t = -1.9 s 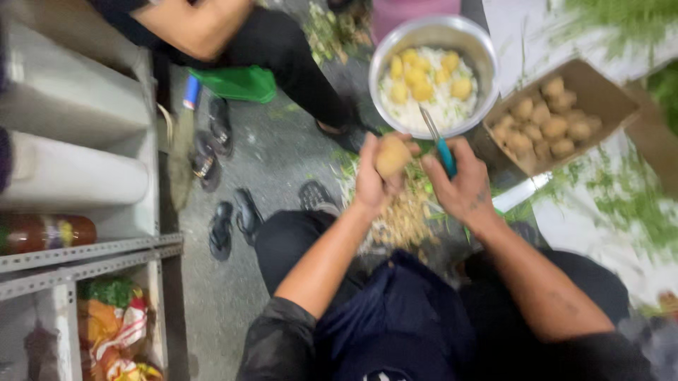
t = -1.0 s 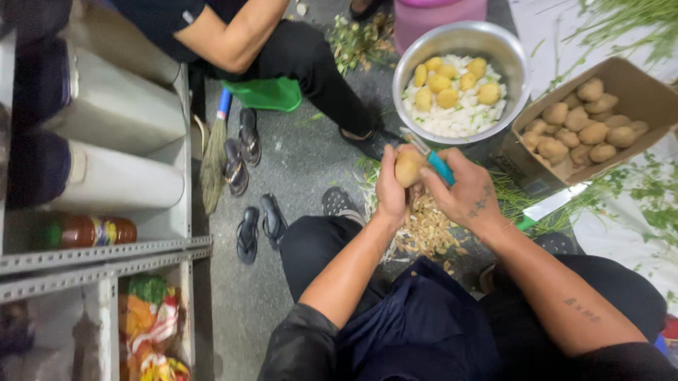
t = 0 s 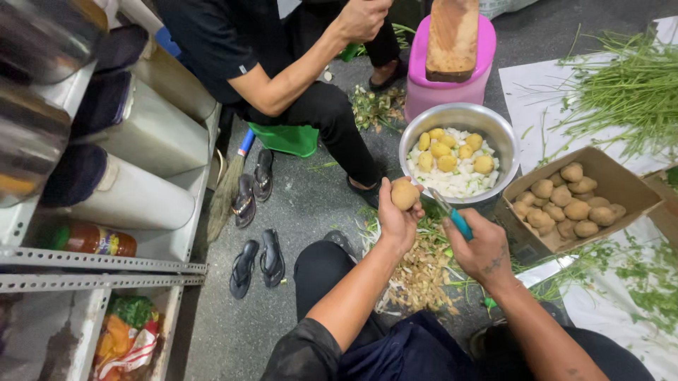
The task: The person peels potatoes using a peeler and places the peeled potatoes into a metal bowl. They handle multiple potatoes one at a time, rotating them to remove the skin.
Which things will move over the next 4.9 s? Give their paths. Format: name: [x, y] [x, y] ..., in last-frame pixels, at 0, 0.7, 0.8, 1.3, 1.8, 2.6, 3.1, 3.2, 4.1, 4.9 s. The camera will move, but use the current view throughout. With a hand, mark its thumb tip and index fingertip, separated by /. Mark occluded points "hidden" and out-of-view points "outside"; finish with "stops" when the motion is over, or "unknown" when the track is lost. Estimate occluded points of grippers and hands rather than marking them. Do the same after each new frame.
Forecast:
potato: [404, 194] [390, 197] [396, 197] [412, 197] [420, 203] [399, 190] [392, 193] [388, 198] stops
teal-handled peeler: [453, 215] [457, 205] [456, 204] [448, 198] [440, 198] [411, 217] [406, 221] [404, 225] [412, 203] [422, 205]
left hand: [384, 181]/[409, 179] [374, 184]/[392, 183] [379, 183]/[398, 180] [395, 184]/[416, 184] [407, 188]/[425, 185] [370, 174]/[405, 172] [361, 184]/[392, 176] [359, 185]/[390, 177] [351, 187]/[387, 175] [353, 183]/[388, 175]
right hand: [446, 222]/[452, 221] [449, 210]/[457, 209] [448, 211]/[456, 211] [441, 202]/[447, 200] [436, 206]/[442, 205] [416, 227]/[417, 213] [411, 231]/[413, 219] [408, 233]/[413, 222] [416, 214]/[418, 207] [424, 214]/[425, 211]

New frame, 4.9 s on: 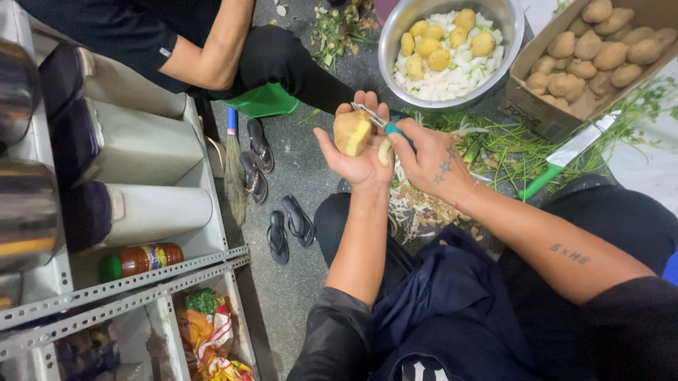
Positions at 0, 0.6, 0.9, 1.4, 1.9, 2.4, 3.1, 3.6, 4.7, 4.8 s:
potato: [352, 132] [345, 125] [340, 129] [345, 128] [342, 130] [344, 121] [347, 124] [342, 125] [350, 131] [351, 132]
teal-handled peeler: [389, 128] [382, 153] [378, 138] [374, 143] [378, 140] [380, 146] [375, 136] [384, 137] [391, 125] [391, 123]
left hand: [314, 132]/[347, 109] [313, 126]/[341, 103] [311, 131]/[338, 105] [316, 128]/[341, 105] [316, 126]/[340, 104] [317, 115]/[342, 98] [321, 123]/[345, 105] [321, 122]/[349, 100] [326, 118]/[360, 101] [325, 119]/[359, 100]
right hand: [393, 137]/[394, 134] [388, 163]/[392, 153] [384, 146]/[392, 139] [383, 156]/[384, 144] [385, 147]/[391, 143] [388, 154]/[393, 147] [381, 148]/[386, 142] [390, 148]/[394, 141] [400, 135]/[400, 131] [400, 131]/[402, 129]

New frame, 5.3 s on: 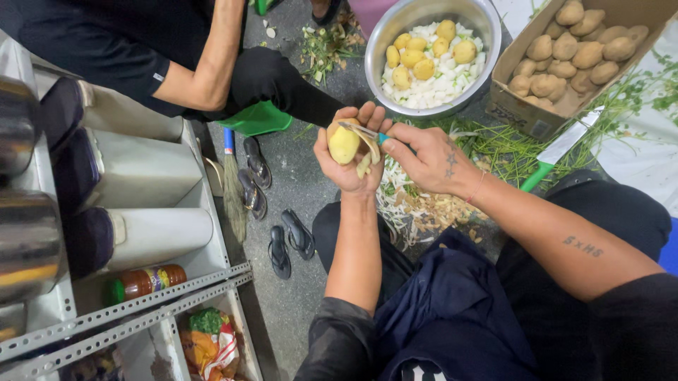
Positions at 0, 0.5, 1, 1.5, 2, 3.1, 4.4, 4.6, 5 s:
potato: [343, 142] [334, 143] [336, 142] [347, 140] [346, 140] [351, 141] [353, 147] stops
right hand: [387, 144]/[388, 144] [388, 144]/[392, 146] [384, 142]/[390, 143] [394, 145]/[402, 145] [389, 148]/[405, 148] [391, 147]/[409, 145] [394, 147]/[407, 147] [393, 144]/[406, 144] [394, 152]/[402, 152]

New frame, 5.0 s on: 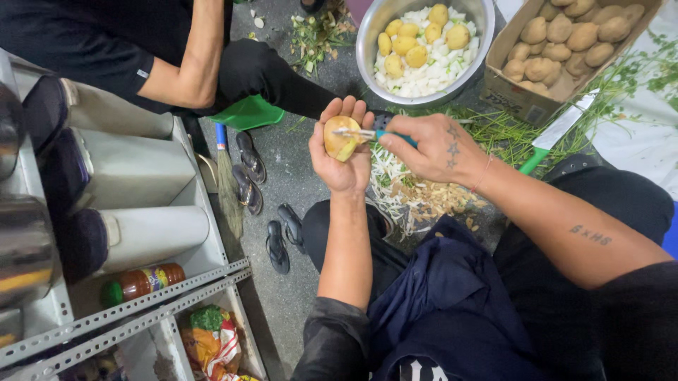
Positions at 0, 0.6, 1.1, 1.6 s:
teal-handled peeler: [377, 134] [375, 132] [376, 131] [378, 117]

